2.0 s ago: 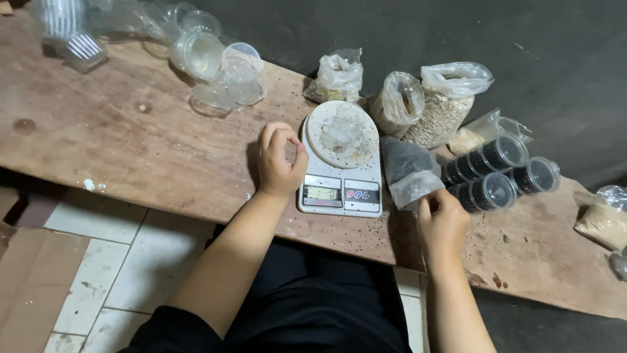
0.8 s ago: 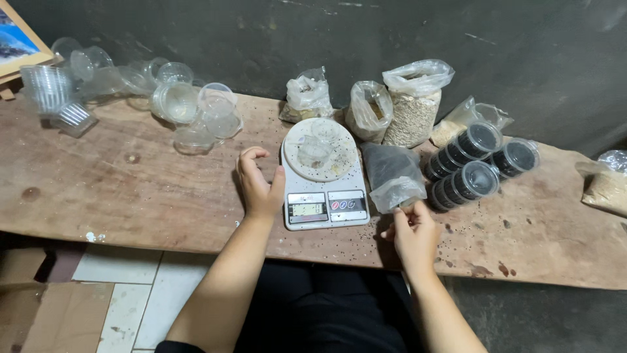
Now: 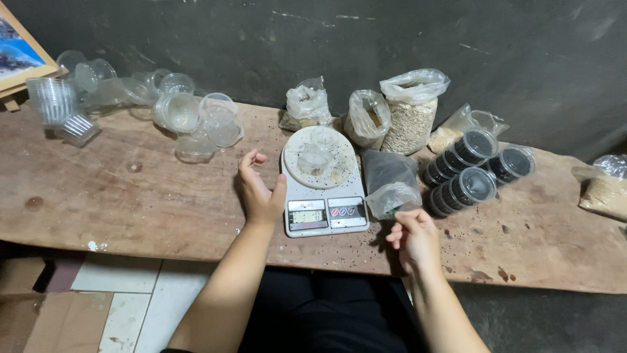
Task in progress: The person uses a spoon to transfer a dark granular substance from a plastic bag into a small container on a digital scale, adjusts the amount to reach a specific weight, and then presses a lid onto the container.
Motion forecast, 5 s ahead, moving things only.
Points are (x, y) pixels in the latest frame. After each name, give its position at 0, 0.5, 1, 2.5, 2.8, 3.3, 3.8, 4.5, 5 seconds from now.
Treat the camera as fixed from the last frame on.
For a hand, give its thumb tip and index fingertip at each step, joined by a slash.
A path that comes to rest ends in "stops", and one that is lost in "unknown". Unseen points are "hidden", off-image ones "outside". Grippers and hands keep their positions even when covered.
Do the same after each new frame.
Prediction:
green plastic spoon: (392, 213) (400, 213) (403, 214) (445, 183) (398, 138) (347, 146) (338, 152) (333, 154) (324, 152)
left hand: (283, 176)/(256, 151) (284, 176)/(260, 155) (285, 175)/(265, 157) (286, 175)/(282, 171) (293, 179)/(288, 173) (301, 185)/(304, 166) (302, 186)/(305, 164) (303, 189)/(306, 161) (304, 190)/(306, 180)
right hand: (399, 215)/(400, 217) (412, 219)/(415, 220) (418, 223)/(421, 227) (475, 198)/(486, 218) (430, 148)/(431, 149) (374, 145)/(376, 147) (362, 143)/(363, 145) (350, 151)/(350, 154) (344, 151)/(345, 155)

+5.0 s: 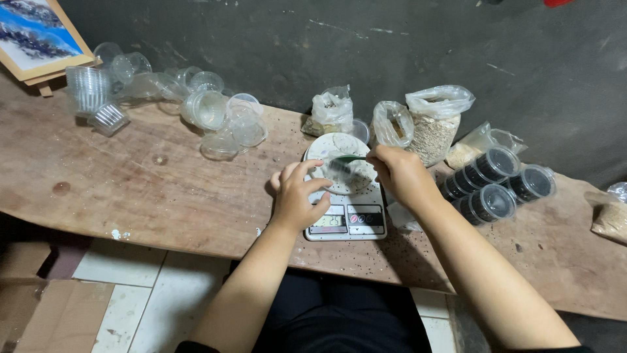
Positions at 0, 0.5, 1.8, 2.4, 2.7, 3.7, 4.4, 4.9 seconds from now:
green plastic spoon: (351, 159) (349, 172) (444, 235) hidden hidden hidden hidden hidden
left hand: (327, 195)/(329, 185) (329, 196)/(336, 170) (323, 191)/(321, 172) (327, 192)/(321, 178) (324, 190)/(313, 169) stops
right hand: (370, 160)/(371, 164) (373, 188)/(364, 188) (467, 252)/(469, 255) (431, 207)/(429, 220) (427, 219)/(429, 219) (426, 221)/(427, 225) (418, 233)/(421, 233) (417, 226)/(420, 226)

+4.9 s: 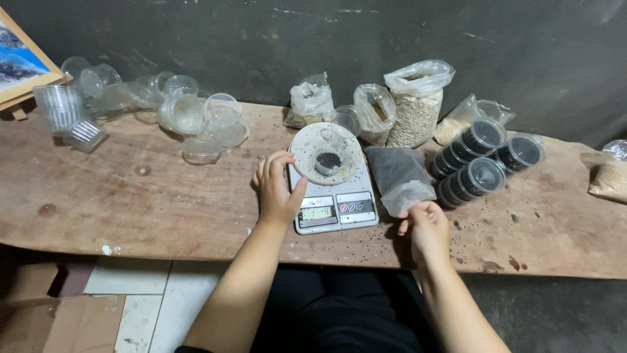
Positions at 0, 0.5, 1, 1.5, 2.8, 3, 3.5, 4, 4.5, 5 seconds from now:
green plastic spoon: hidden (417, 208) (421, 209) (422, 213) (444, 204) (421, 182) (358, 159) (343, 159) (338, 158) (375, 148)
right hand: (409, 208)/(411, 207) (428, 209)/(428, 213) (437, 221)/(441, 225) (439, 223)/(445, 228) (475, 219)/(484, 231) (450, 193)/(461, 204) (383, 163)/(385, 168) (365, 155)/(371, 159) (357, 149)/(362, 153) (396, 171)/(396, 164)

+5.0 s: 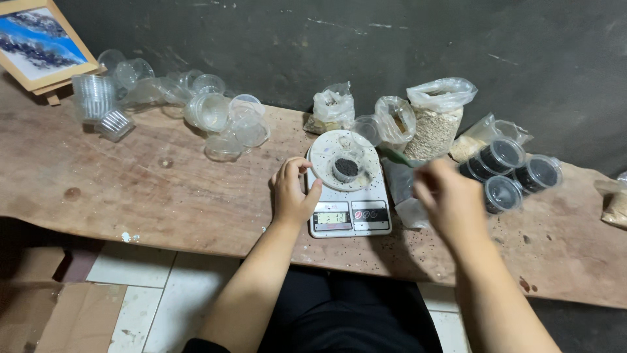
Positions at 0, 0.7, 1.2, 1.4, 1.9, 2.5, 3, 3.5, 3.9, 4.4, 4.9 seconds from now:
green plastic spoon: (397, 158) (440, 217) (429, 219) (424, 220) (431, 225) (426, 223) (422, 222) (429, 222) (430, 228) (445, 237) (468, 240)
right hand: (416, 182)/(417, 175) (443, 230)/(445, 227) (425, 229)/(426, 225) (424, 234)/(428, 233) (426, 232)/(430, 233) (421, 224)/(421, 223) (430, 222)/(429, 226) (446, 230)/(445, 236) (450, 242)/(451, 245) (468, 254)/(469, 259) (496, 260)/(496, 267)

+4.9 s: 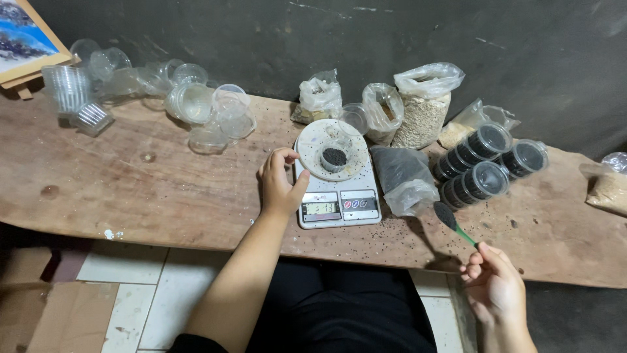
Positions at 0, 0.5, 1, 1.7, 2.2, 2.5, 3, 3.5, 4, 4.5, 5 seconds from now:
green plastic spoon: (456, 226) (454, 202) (374, 156) (349, 152) (352, 147) (352, 141) (351, 150) (456, 210) hidden hidden hidden
right hand: (483, 245)/(483, 252) (482, 219)/(485, 231) (400, 164)/(400, 169) (371, 144)/(372, 149) (367, 138)/(370, 143) (366, 144)/(364, 150) (367, 153)/(367, 156) (489, 227)/(490, 234) (419, 205)/(421, 203) (415, 192)/(416, 198) (427, 204)/(432, 207)

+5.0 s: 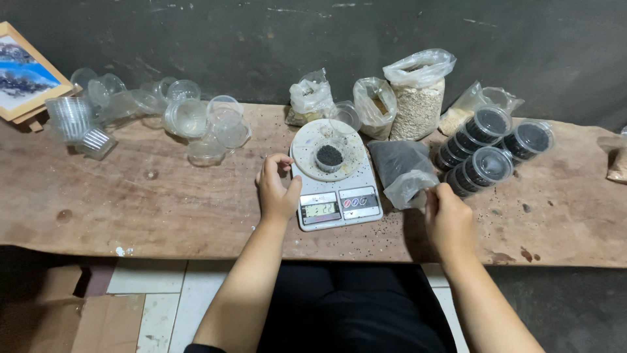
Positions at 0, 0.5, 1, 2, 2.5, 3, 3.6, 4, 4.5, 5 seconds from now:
green plastic spoon: hidden hidden hidden (419, 206) (424, 206) (433, 211) (437, 221) (399, 178) (348, 151) (341, 150)
right hand: (429, 195)/(434, 197) (421, 199)/(422, 205) (414, 198)/(413, 200) (437, 210)/(436, 217) (445, 212)/(443, 218) (460, 222)/(466, 229) (472, 233)/(477, 243) (434, 183)/(431, 191) (373, 147)/(377, 154) (363, 140)/(369, 144)

